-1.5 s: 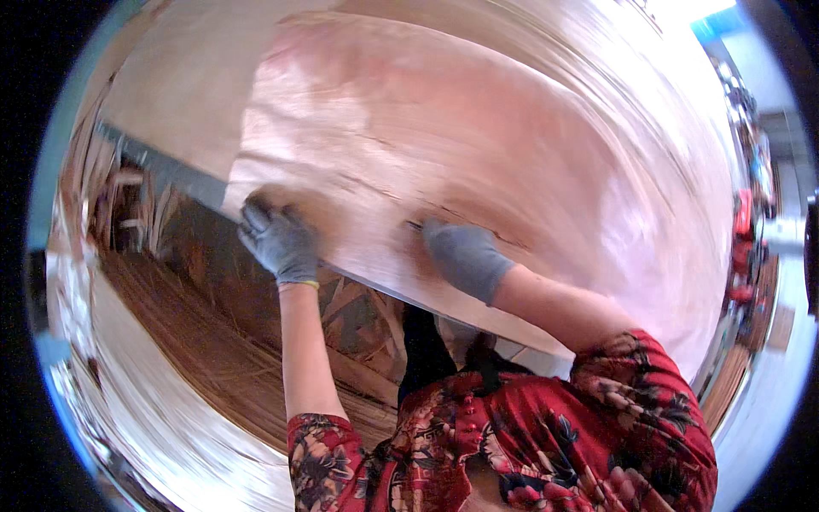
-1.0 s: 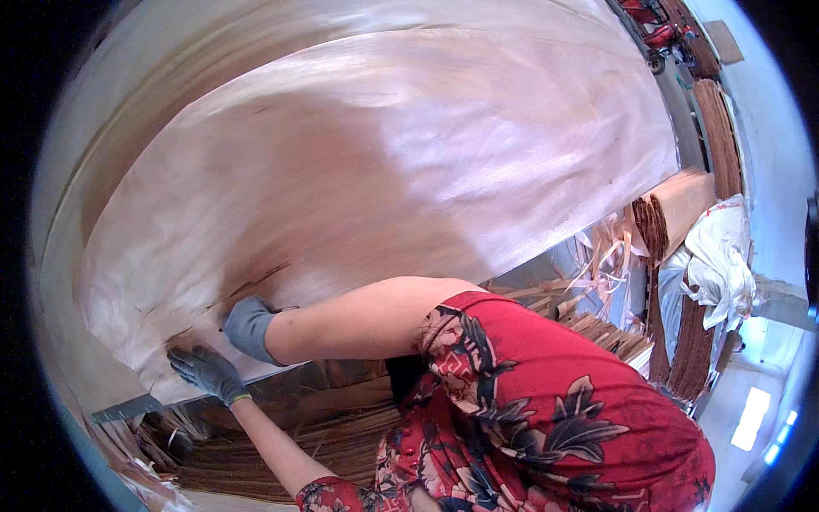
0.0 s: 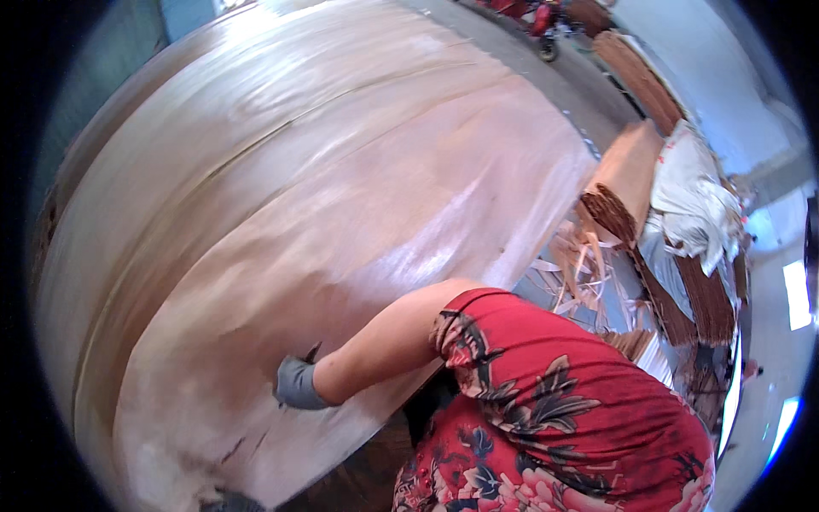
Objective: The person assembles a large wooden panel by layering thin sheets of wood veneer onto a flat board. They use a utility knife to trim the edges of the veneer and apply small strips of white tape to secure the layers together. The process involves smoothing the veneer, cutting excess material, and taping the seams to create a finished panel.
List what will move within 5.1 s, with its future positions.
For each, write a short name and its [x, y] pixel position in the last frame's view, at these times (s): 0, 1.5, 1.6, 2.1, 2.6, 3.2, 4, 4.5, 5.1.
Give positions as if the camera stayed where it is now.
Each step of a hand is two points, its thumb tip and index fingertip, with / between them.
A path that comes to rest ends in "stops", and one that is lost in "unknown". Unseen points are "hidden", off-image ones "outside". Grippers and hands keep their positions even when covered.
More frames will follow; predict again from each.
black utility knife: [308, 357] [407, 214] [412, 211] [491, 142] [536, 120] [495, 142] [440, 204] [438, 208] [429, 203]
long curling veneer offcut: hidden hidden hidden hidden hidden [350, 206] [292, 266] [314, 262] [150, 82]
left hand: [215, 480]/[197, 491] [375, 266]/[332, 266] [368, 271]/[329, 271] [338, 291]/[301, 296] [337, 290]/[302, 295] [369, 279]/[333, 273] [221, 353]/[163, 298] [199, 372]/[182, 331] [79, 229]/[65, 225]
right hand: [307, 389]/[300, 388] [399, 241]/[389, 240] [405, 239]/[392, 237] [481, 156]/[476, 156] [543, 114]/[540, 115] [505, 139]/[499, 136] [446, 202]/[443, 193] [446, 205]/[439, 194] [435, 213]/[432, 190]

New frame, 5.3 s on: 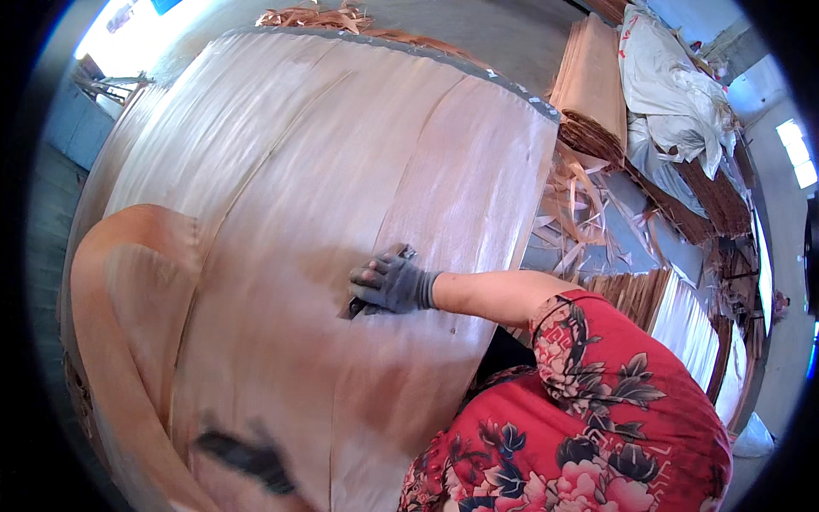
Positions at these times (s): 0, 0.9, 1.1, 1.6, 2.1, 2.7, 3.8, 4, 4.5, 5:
black utility knife: [361, 303] [373, 287] stops
long white tape strip: hidden hidden hidden hidden hidden hidden outside outside [366, 37] [381, 46]
left hand: [241, 426]/[202, 430] [378, 372]/[342, 363] [375, 366]/[333, 364] [479, 198]/[448, 182] [493, 209]/[460, 193] [542, 184]/[535, 172] [455, 22]/[419, 36] [406, 42]/[389, 47] [383, 39]/[384, 49] [385, 44]/[389, 50]
right hand: [369, 311]/[354, 289] [579, 238]/[578, 227] [635, 274]/[639, 271] [598, 209]/[599, 205] [573, 139]/[570, 136] [501, 84]/[496, 84] outside/[432, 0] outside [382, 29]/[375, 37] [380, 40]/[379, 45]

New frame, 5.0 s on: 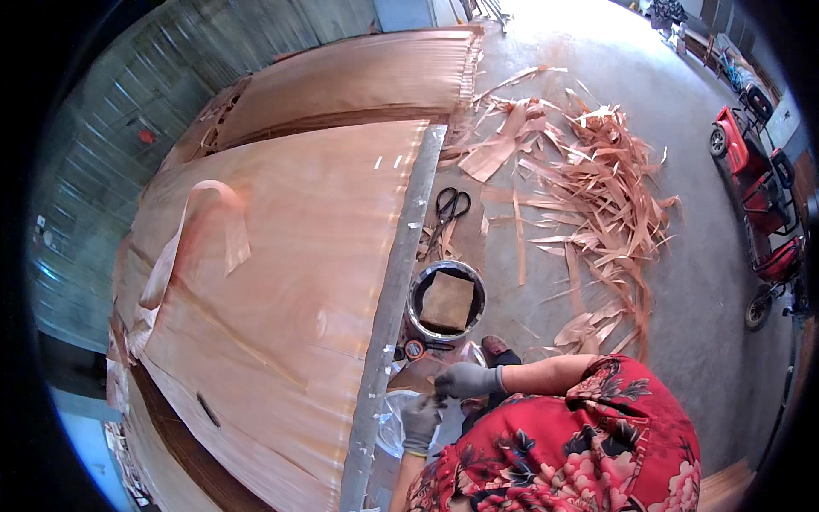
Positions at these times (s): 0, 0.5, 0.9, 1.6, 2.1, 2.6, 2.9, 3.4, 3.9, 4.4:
long white tape strip: [435, 390] [444, 343] [471, 334] [447, 309] [430, 487] [397, 428] [345, 367] [321, 404] [326, 419] [323, 400]
left hand: [435, 396]/[436, 400] [455, 348]/[444, 351] [459, 337]/[459, 342] [427, 379]/[428, 384] [451, 510]/outside outside [348, 498]/[353, 501] [335, 499]/[334, 499] [359, 505]/[324, 504] [360, 499]/[327, 496]
right hand: [444, 386]/[444, 385] [463, 350]/[429, 330] [484, 328]/[467, 325] [466, 337]/[447, 308] [442, 436]/[410, 428] [367, 405]/[371, 403] [350, 454]/[332, 449] [353, 487]/[351, 478] [345, 480]/[349, 473] [343, 481]/[347, 463]

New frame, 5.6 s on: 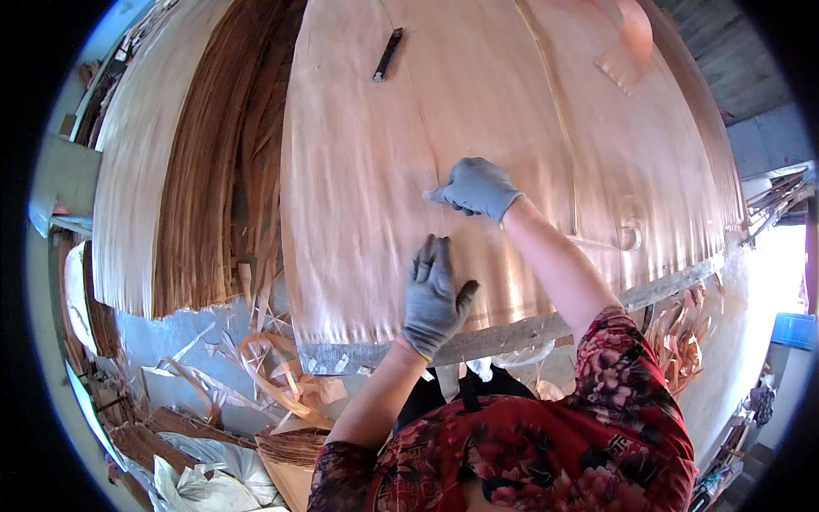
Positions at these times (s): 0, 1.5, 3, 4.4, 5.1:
long white tape strip: [595, 243] [578, 316] [505, 274] [349, 58] [336, 70]
left hand: [470, 278]/[443, 236] [351, 287]/[321, 254] [192, 266]/[184, 249] [351, 12]/outside [399, 33]/[428, 16]
right hand: [431, 197]/[464, 205] [505, 311]/[506, 317] [397, 257]/[409, 264] [389, 16]/[375, 31] [381, 33]/[377, 45]

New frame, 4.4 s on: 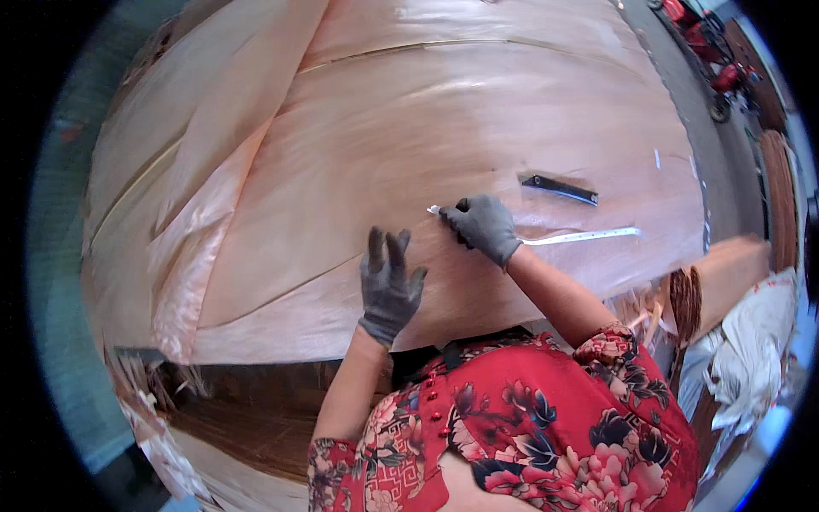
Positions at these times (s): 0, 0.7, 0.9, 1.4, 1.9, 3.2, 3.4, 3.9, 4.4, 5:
pinkish veneer sheet: [467, 282] [467, 282] [467, 282] [467, 282] [467, 282] [467, 282] [341, 308] [324, 321] [365, 303] [365, 303]
long white tape strip: [563, 238] [566, 254] [568, 255] [633, 243] [628, 233] [535, 300] [461, 335] [408, 398] [368, 338] [378, 350]
left hand: [422, 270]/[390, 233] [474, 193]/[468, 149] [475, 193]/[465, 150] [462, 191]/[468, 150] [566, 161]/[554, 98] [450, 345]/[460, 328] [339, 346]/[348, 334] [282, 319]/[256, 299] [277, 316]/[252, 294] [299, 315]/[304, 291]
right hand: [443, 209]/[459, 229] [470, 218]/[477, 225] [461, 232]/[466, 237] [595, 188]/[590, 195] [581, 172]/[590, 181] [473, 324]/[474, 326] [380, 339]/[384, 338] [329, 363]/[340, 358] [290, 298]/[305, 307] [304, 320]/[311, 318]

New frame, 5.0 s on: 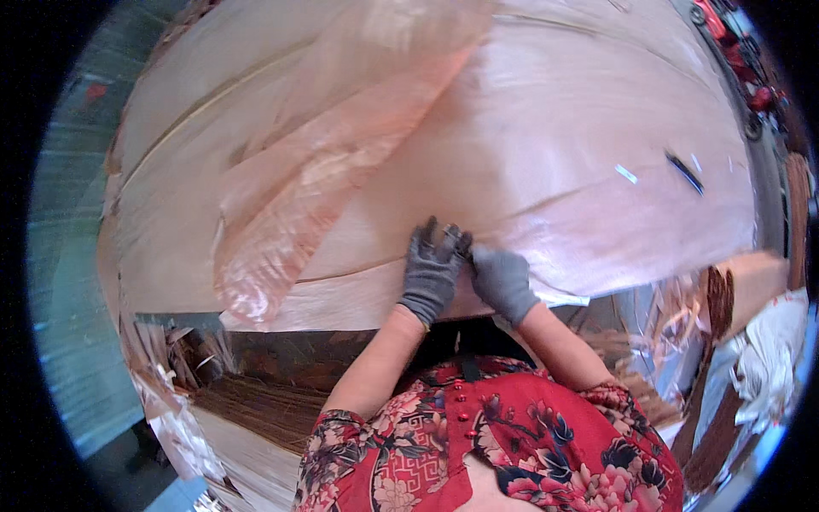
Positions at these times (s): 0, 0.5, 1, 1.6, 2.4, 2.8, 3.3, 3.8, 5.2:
long curling veneer offcut: [352, 128] [355, 111] [194, 124] [161, 136] stops
pinkish veneer sheet: [544, 250] [544, 250] [544, 250] [442, 288] [453, 272] stops
long white tape strip: [561, 297] [519, 314] [366, 334] [325, 289] [329, 302] [317, 339] [253, 296] [255, 294] [494, 340]
left hand: [454, 263]/[469, 235] [313, 245]/[299, 213] [155, 180]/[127, 169] [298, 334]/[283, 301] [319, 307]/[319, 281] [314, 312]/[306, 276] [240, 307]/[220, 288] [243, 310]/[233, 290] [303, 284]/[299, 247]
right hand: [469, 267]/[474, 267] [515, 270]/[512, 259] [367, 340]/[375, 337] [322, 293]/[331, 299] [327, 297]/[338, 305] [317, 349]/[323, 346] [255, 304]/[268, 305] [252, 299]/[273, 306] [508, 332]/[508, 326]

